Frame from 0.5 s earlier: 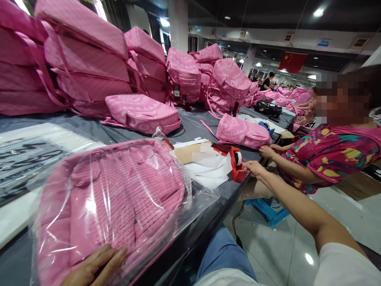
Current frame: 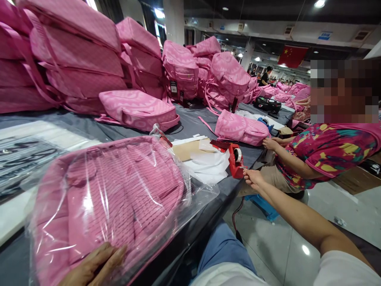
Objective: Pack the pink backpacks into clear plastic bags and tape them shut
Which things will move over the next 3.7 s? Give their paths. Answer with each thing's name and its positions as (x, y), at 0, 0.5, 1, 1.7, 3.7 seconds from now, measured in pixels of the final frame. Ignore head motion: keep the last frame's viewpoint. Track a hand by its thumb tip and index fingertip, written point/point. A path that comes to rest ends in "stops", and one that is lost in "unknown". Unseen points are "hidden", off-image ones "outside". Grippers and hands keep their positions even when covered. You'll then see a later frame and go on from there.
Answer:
pink backpack in clear plastic bag: hidden hidden (139, 186) (141, 186) (127, 196)
right hand: (240, 168)/(245, 171) (234, 173)/(241, 178) (169, 241)/(180, 232) (163, 211)/(169, 202) (212, 181)/(219, 189)

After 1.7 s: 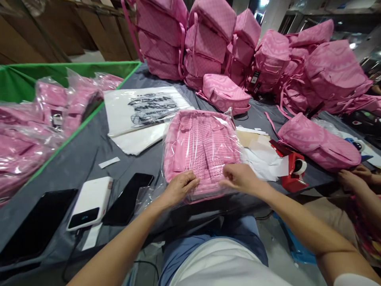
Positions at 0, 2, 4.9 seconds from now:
pink backpack in clear plastic bag: (202, 151) (205, 155) (20, 91)
left hand: (200, 177)/(191, 188) (181, 184)/(178, 183) (203, 163)/(205, 157)
right hand: (222, 175)/(229, 172) (272, 177)/(272, 188) (190, 156)/(191, 154)

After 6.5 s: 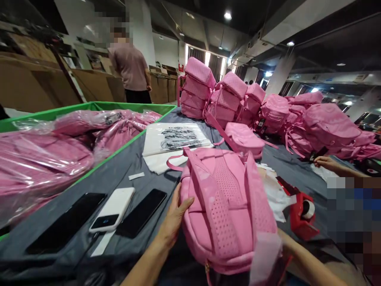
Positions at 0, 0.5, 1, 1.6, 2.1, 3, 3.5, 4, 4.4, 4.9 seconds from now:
pink camouflage backpack: (233, 150) (237, 219) (222, 223) (225, 203) (226, 206) (232, 190) (249, 177) (284, 166) (271, 191) (240, 206)
translucent white wrapping paper: hidden outside outside hidden hidden hidden hidden hidden (304, 268) hidden

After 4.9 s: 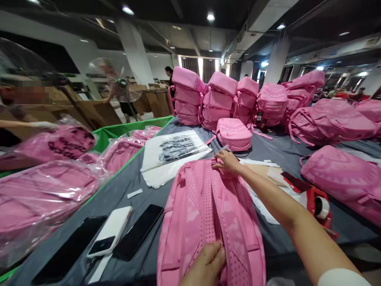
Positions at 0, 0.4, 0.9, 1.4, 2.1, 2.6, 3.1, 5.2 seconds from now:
pink camouflage backpack: (211, 226) (209, 213) (217, 225) (211, 224) (217, 217) (217, 208) (215, 213) (208, 193)
left hand: (232, 263)/(229, 268) (199, 166)/(192, 163) (201, 186)/(202, 179) (211, 175)/(207, 169) (217, 184)/(216, 173) (218, 184)/(218, 174) (217, 182)/(219, 174) (221, 205)/(219, 208)
right hand: (214, 166)/(216, 160) (216, 168)/(217, 159) (222, 186)/(222, 179) (216, 180)/(218, 170) (230, 175)/(226, 168) (224, 169)/(225, 165) (204, 168)/(201, 169) (204, 202)/(205, 205)

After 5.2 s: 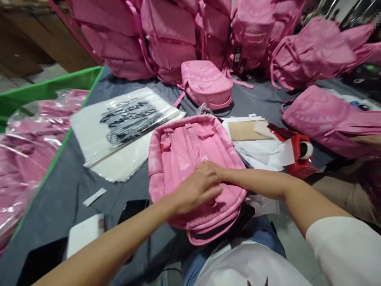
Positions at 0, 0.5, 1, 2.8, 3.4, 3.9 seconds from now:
pink camouflage backpack: (196, 171) (202, 183) (199, 174) (186, 181) (202, 251) (202, 251)
clear printed plastic bag: hidden hidden hidden (102, 115) (112, 141) (124, 156)
left hand: (216, 181)/(213, 183) (207, 183)/(208, 176) (204, 177)/(200, 161) (203, 161)/(191, 145) (145, 158)/(156, 167) (111, 194)/(112, 185)
right hand: (194, 178)/(195, 181) (194, 190)/(197, 191) (204, 217)/(205, 215) (128, 90)/(133, 98) (149, 143)/(160, 150) (146, 178)/(131, 176)

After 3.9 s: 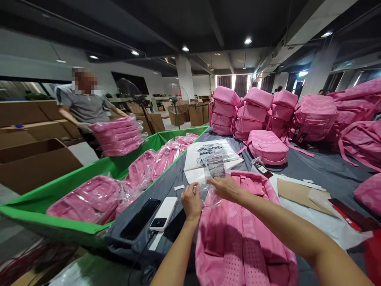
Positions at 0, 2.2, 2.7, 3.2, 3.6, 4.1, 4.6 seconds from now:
pink camouflage backpack: (244, 230) (244, 230) (244, 230) (244, 239) (242, 190) stops
clear printed plastic bag: (211, 171) (238, 191) (245, 248) (243, 241) (239, 207) (238, 205) (238, 203)
white tissue paper sheet: hidden hidden hidden hidden (285, 254) (280, 247) (280, 285)
left hand: (198, 187)/(199, 183) (196, 204)/(199, 206) unknown
right hand: (214, 188)/(208, 183) (287, 221)/(279, 207) outside (283, 283)/outside (314, 252)/(337, 274) (284, 261)/(282, 240) outside

